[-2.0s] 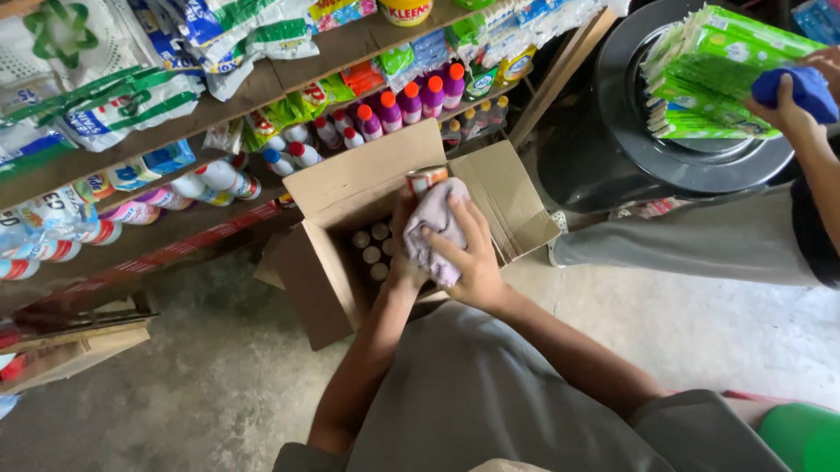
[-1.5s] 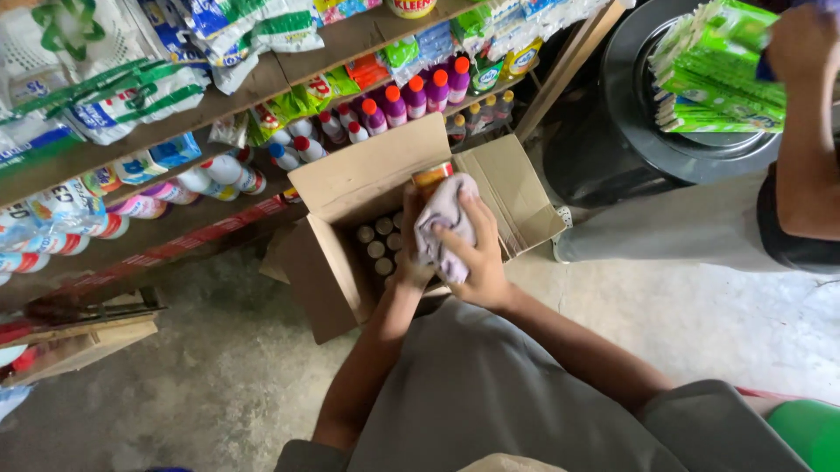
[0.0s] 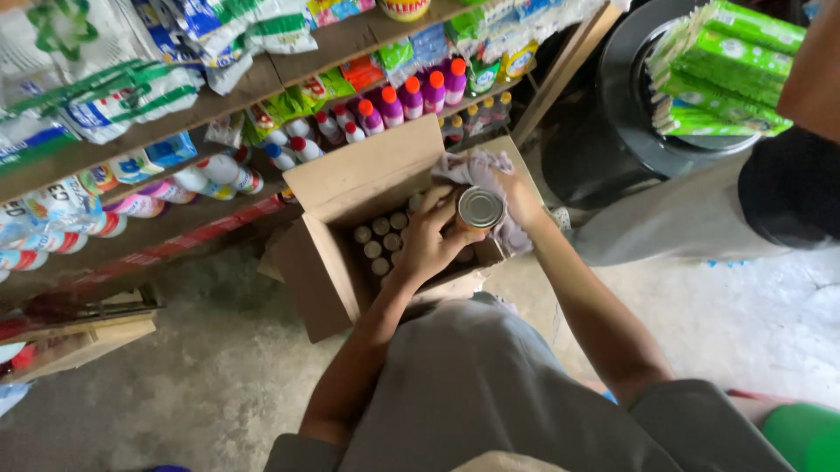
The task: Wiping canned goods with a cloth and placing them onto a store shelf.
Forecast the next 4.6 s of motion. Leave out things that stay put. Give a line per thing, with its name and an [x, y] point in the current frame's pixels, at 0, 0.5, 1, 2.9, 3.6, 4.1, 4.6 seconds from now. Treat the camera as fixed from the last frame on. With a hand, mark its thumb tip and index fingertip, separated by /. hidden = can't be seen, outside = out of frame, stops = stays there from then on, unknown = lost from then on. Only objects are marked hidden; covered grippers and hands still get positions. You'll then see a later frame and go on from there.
pale purple cloth: [488, 184] [495, 241] [452, 155] [452, 170] [452, 170] [452, 170] [465, 158]
red and orange Lucky 7 can: [476, 214] [475, 240] [393, 191] outside outside hidden hidden
left hand: [490, 236]/[474, 192] [472, 247]/[464, 217] [380, 200]/[383, 187] unknown
right hand: [492, 191]/[486, 170] [474, 233]/[466, 226] [447, 183]/[450, 145] unknown

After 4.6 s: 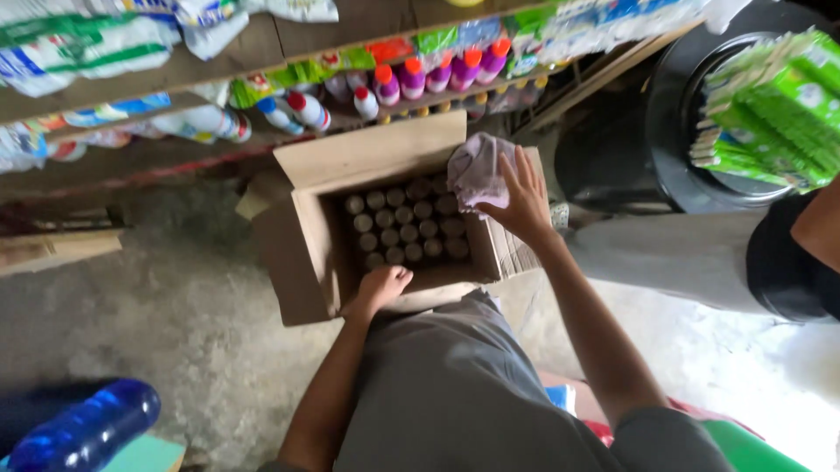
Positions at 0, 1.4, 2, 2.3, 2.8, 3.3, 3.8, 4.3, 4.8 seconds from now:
pale purple cloth: [479, 170] [539, 271] [464, 246] [454, 266] [443, 269] [478, 230] [492, 235] [469, 250] [441, 268]
red and orange Lucky 7 can: hidden [425, 192] hidden hidden hidden [450, 242] [454, 234] [442, 235] [431, 220]
left hand: [412, 275]/[402, 287] [436, 197]/[419, 193] [454, 222]/[463, 205] [432, 216]/[458, 199] [454, 258]/[461, 232] [435, 217]/[455, 206] [434, 214]/[455, 198] [430, 210]/[443, 196] [426, 224]/[421, 201]
right hand: [476, 205]/[500, 153] [592, 274]/[559, 260] [454, 277]/[470, 228] [445, 299]/[454, 244] [434, 311]/[440, 257] [475, 252]/[501, 189] [451, 223]/[480, 177] [454, 255]/[474, 210] [430, 299]/[430, 258]

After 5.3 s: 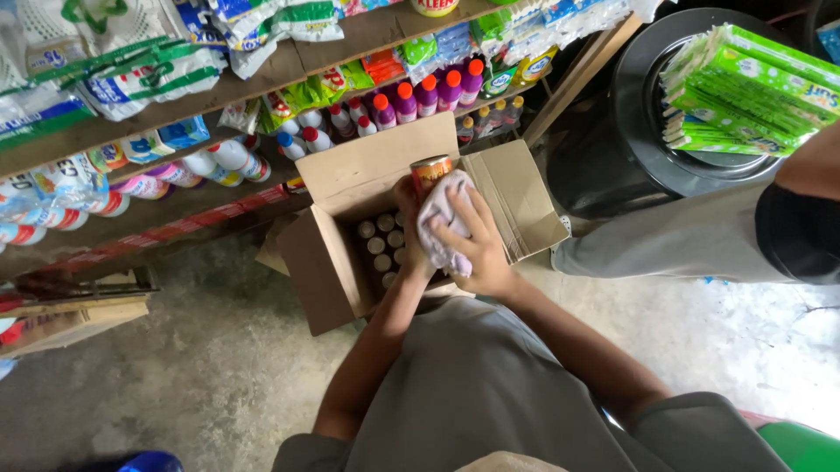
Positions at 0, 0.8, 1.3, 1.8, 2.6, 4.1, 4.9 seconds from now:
pale purple cloth: [445, 223] [475, 193] [477, 198] [466, 217] [482, 209] [475, 212] [464, 164]
red and orange Lucky 7 can: [432, 184] [443, 204] [452, 218] [442, 202] [457, 203] [469, 228] [418, 207]
left hand: [409, 190]/[416, 174] [418, 195]/[430, 181] [439, 208]/[434, 195] [453, 212]/[445, 191] [477, 230]/[448, 186] [480, 251]/[466, 205] [416, 210]/[406, 184]
right hand: [438, 265]/[429, 222] [463, 197]/[457, 186] [471, 220]/[469, 211] [461, 259]/[454, 210] [489, 178]/[473, 179] [469, 196]/[455, 203] [451, 202]/[457, 157]

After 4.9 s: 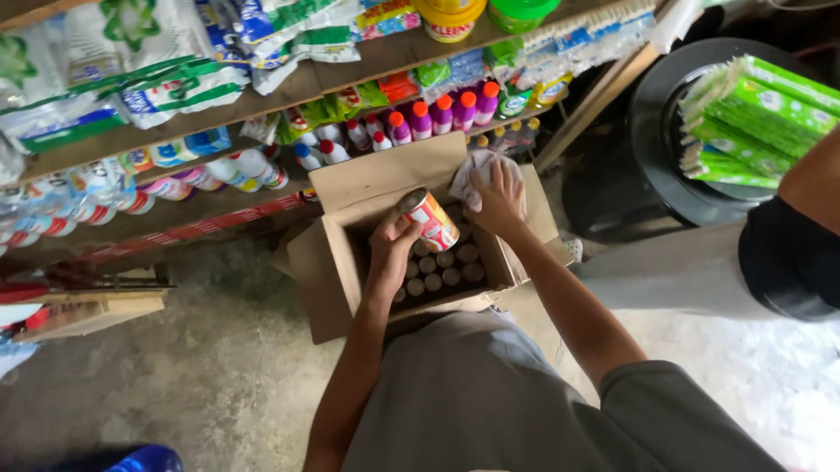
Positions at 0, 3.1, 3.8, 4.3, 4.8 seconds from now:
pale purple cloth: [478, 177] [490, 203] [477, 184] [508, 186] [585, 296]
left hand: [427, 223]/[418, 197] [396, 323]/[389, 310] [404, 314]/[393, 308] [417, 296]/[408, 289] [468, 275]/[464, 273]

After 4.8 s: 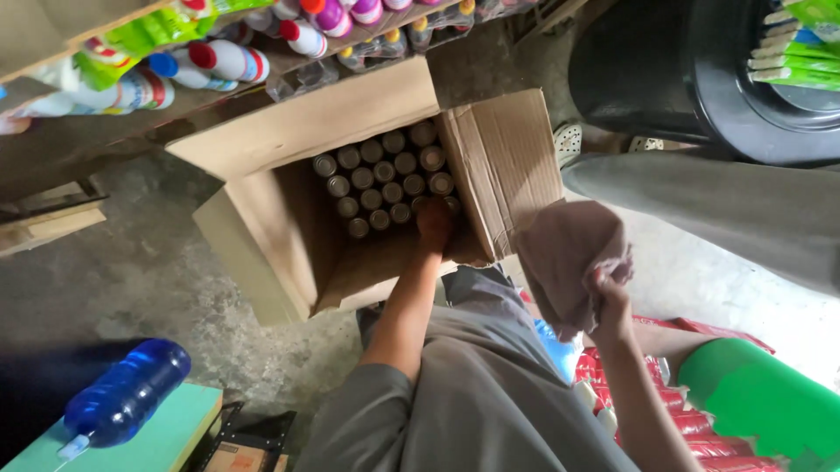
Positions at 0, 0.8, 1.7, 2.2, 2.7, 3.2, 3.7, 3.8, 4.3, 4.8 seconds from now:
pale purple cloth: [572, 262] [502, 246] [422, 273] [427, 271] [410, 285] [395, 275] [407, 238] [396, 253] [432, 223] [425, 245]
red and orange Lucky 7 can: [449, 207] [405, 228] [412, 295] [388, 278] [380, 254] [376, 270] [405, 259] [397, 259] [401, 251] [368, 226]
left hand: [442, 212]/[437, 209] [385, 216]/[384, 196] [370, 251]/[412, 232] [350, 254]/[398, 244] [347, 238]/[396, 220] [349, 242]/[379, 217] [439, 275]/[423, 227] [430, 275]/[406, 226] [433, 276]/[394, 213] [394, 241]/[351, 199]
right hand: [599, 276]/[605, 245] [515, 298]/[533, 221] [412, 307]/[422, 262] [418, 296]/[427, 253] [406, 302]/[408, 268] [395, 290]/[398, 252] [410, 240]/[402, 219] [393, 249]/[394, 237] [437, 188]/[423, 183] [424, 209]/[423, 202]

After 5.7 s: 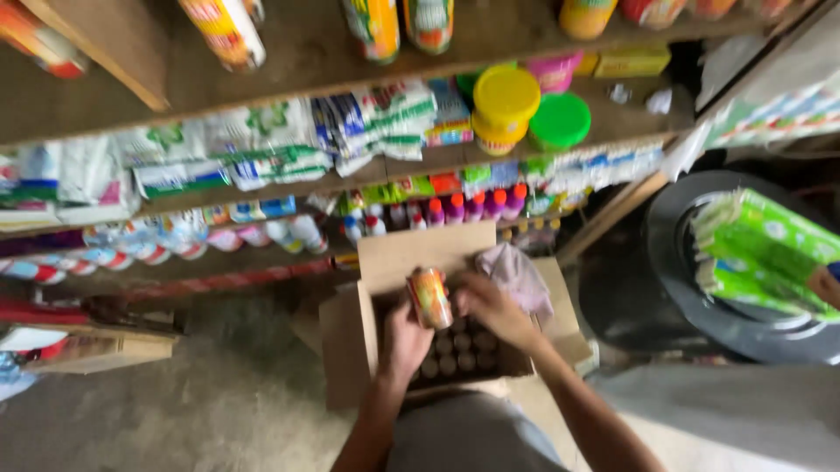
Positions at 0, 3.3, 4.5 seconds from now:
red and orange Lucky 7 can: [430, 298] outside outside
left hand: [407, 288]/[422, 273] [428, 415]/[416, 393] [427, 405]/[413, 393]
right hand: [459, 298]/[454, 275] outside outside

